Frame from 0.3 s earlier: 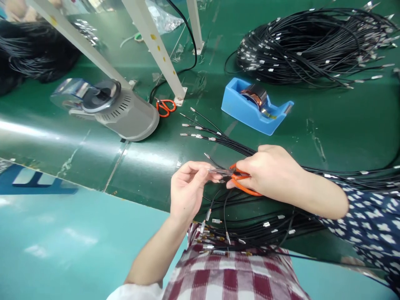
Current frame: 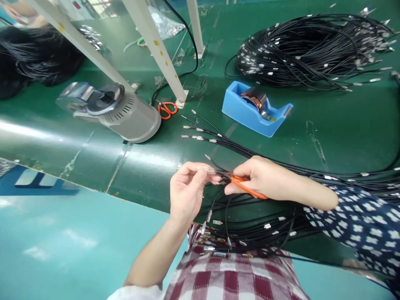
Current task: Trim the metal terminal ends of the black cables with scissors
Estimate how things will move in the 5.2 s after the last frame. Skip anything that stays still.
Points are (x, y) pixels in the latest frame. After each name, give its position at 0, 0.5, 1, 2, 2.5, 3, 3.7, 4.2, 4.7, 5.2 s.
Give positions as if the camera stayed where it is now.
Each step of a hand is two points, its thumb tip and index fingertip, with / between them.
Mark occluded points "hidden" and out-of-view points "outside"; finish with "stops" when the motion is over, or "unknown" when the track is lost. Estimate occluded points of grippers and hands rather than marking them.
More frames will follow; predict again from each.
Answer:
orange-handled scissors: (236, 181) (235, 178) (234, 177) (263, 163) (250, 160) (244, 167) (255, 161) (242, 170) (241, 174) (240, 175)
black cable with metal terminal: hidden hidden hidden (229, 143) (232, 159) (227, 165) (226, 166) (224, 172) stops
left hand: (208, 168)/(208, 173) (209, 168)/(207, 169) (210, 169)/(208, 171) (214, 141)/(215, 140) (217, 147)/(216, 155) (215, 154)/(216, 162) (210, 165)/(208, 159) (209, 171)/(204, 165) (209, 169)/(200, 167) (210, 169)/(199, 167)
right hand: (222, 188)/(251, 187) (225, 183)/(250, 181) (227, 180)/(249, 182) (249, 161)/(253, 165) (238, 166)/(262, 165) (233, 172)/(257, 170) (239, 169)/(260, 169) (232, 177)/(254, 173) (231, 181)/(256, 176) (230, 183)/(259, 179)

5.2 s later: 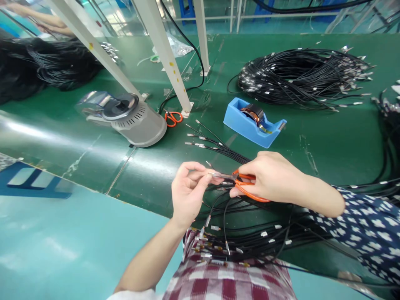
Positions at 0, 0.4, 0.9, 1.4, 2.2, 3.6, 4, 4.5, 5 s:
orange-handled scissors: (239, 181) (240, 182) (242, 183) (240, 182) (249, 174) (243, 152) (231, 161) stops
black cable with metal terminal: hidden hidden hidden hidden hidden (222, 153) (217, 157) stops
left hand: (212, 173)/(202, 171) (213, 174)/(203, 172) (214, 176)/(204, 173) (214, 175)/(206, 173) (211, 174)/(207, 172) (210, 148)/(211, 154) (207, 151)/(206, 158) (208, 155)/(205, 162) (207, 155)/(205, 162)
right hand: (229, 188)/(255, 185) (228, 188)/(257, 187) (231, 193)/(256, 191) (230, 193)/(256, 185) (231, 178)/(253, 179) (230, 158)/(254, 158) (222, 165)/(243, 164) (226, 166)/(244, 165) (225, 168)/(243, 165)

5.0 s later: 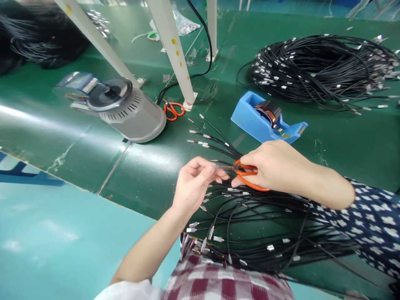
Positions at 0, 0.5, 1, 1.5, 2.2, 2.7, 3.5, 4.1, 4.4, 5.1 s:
orange-handled scissors: (240, 171) (240, 170) (244, 168) (242, 170) (241, 176) (241, 179) (238, 151) (224, 152) (222, 156) (221, 158)
black cable with metal terminal: (227, 170) (228, 170) (228, 171) (226, 174) (226, 178) (226, 180) hidden hidden hidden hidden
black cable with metal terminal: hidden hidden hidden hidden hidden hidden (216, 150) (211, 154) stops
left hand: (217, 164)/(212, 170) (218, 164)/(214, 170) (217, 170)/(213, 163) (215, 173)/(212, 168) (214, 175)/(204, 166) (214, 177)/(205, 169) (204, 145)/(208, 148) (201, 143)/(200, 148) (201, 142)/(195, 152) (200, 142)/(196, 151)
right hand: (234, 177)/(255, 174) (238, 173)/(256, 174) (233, 173)/(257, 171) (234, 176)/(254, 172) (234, 183)/(255, 176) (231, 189)/(254, 186) (223, 154)/(242, 158) (217, 155)/(231, 153) (215, 158)/(230, 158) (212, 160)/(228, 160)

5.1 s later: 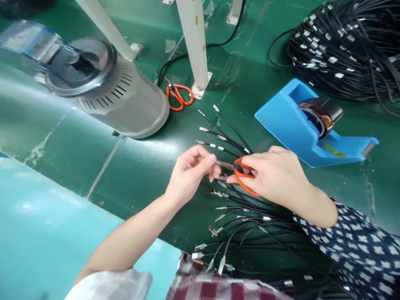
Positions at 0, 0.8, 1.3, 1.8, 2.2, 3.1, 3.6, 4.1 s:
orange-handled scissors: (239, 171) (238, 172) (241, 170) (250, 158) (231, 148) (226, 150) (230, 144) (228, 147)
black cable with metal terminal: (217, 148) (217, 148) (217, 148) (218, 146) (211, 147) (207, 147) stops
left hand: (217, 154)/(210, 163) (219, 155)/(211, 163) (219, 159)/(217, 163) (199, 144)/(201, 144) (194, 140)/(198, 142) (194, 138)/(200, 143) (192, 136)/(199, 139) (193, 138)/(200, 139)
right hand: (229, 174)/(248, 173) (227, 174)/(249, 179) (230, 171)/(252, 177) (233, 161)/(260, 167) (217, 151)/(244, 155) (217, 156)/(238, 153) (211, 154)/(235, 153) (214, 155)/(237, 151)

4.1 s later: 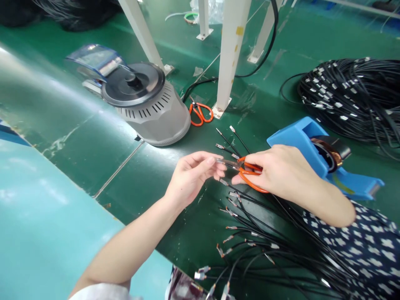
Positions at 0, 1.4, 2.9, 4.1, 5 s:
orange-handled scissors: (243, 168) (246, 173) (280, 167) (245, 161) (247, 167)
black cable with metal terminal: (231, 167) (232, 169) (236, 178) stops
left hand: (217, 157)/(222, 158) (220, 158)/(218, 159) (225, 164)/(234, 154) (219, 148)/(220, 149) (220, 149)/(220, 148)
right hand: (231, 174)/(250, 173) (233, 180)/(262, 179) (272, 161)/(265, 172) (233, 163)/(254, 167) (230, 174)/(256, 176)

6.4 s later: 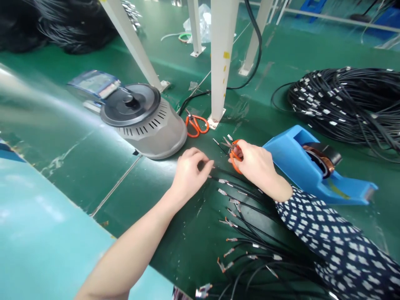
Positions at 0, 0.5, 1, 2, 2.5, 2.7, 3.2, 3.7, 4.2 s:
orange-handled scissors: (234, 152) (241, 156) (231, 166) (234, 170) (236, 171) (238, 173) (236, 170) stops
black cable with metal terminal: (224, 172) (221, 181) hidden hidden hidden hidden hidden hidden hidden
black cable with metal terminal: (224, 151) (218, 162) (217, 163) (219, 164) stops
left hand: (210, 162)/(209, 166) (204, 147)/(206, 150) (204, 149)/(204, 156) (206, 150)/(206, 156) stops
right hand: (232, 156)/(236, 154) (224, 169)/(233, 163) (216, 172)/(243, 171) (217, 174)/(236, 177) (219, 176)/(242, 178) (220, 179)/(242, 182) (221, 177)/(241, 178) (220, 169)/(243, 173) (223, 168)/(242, 173)

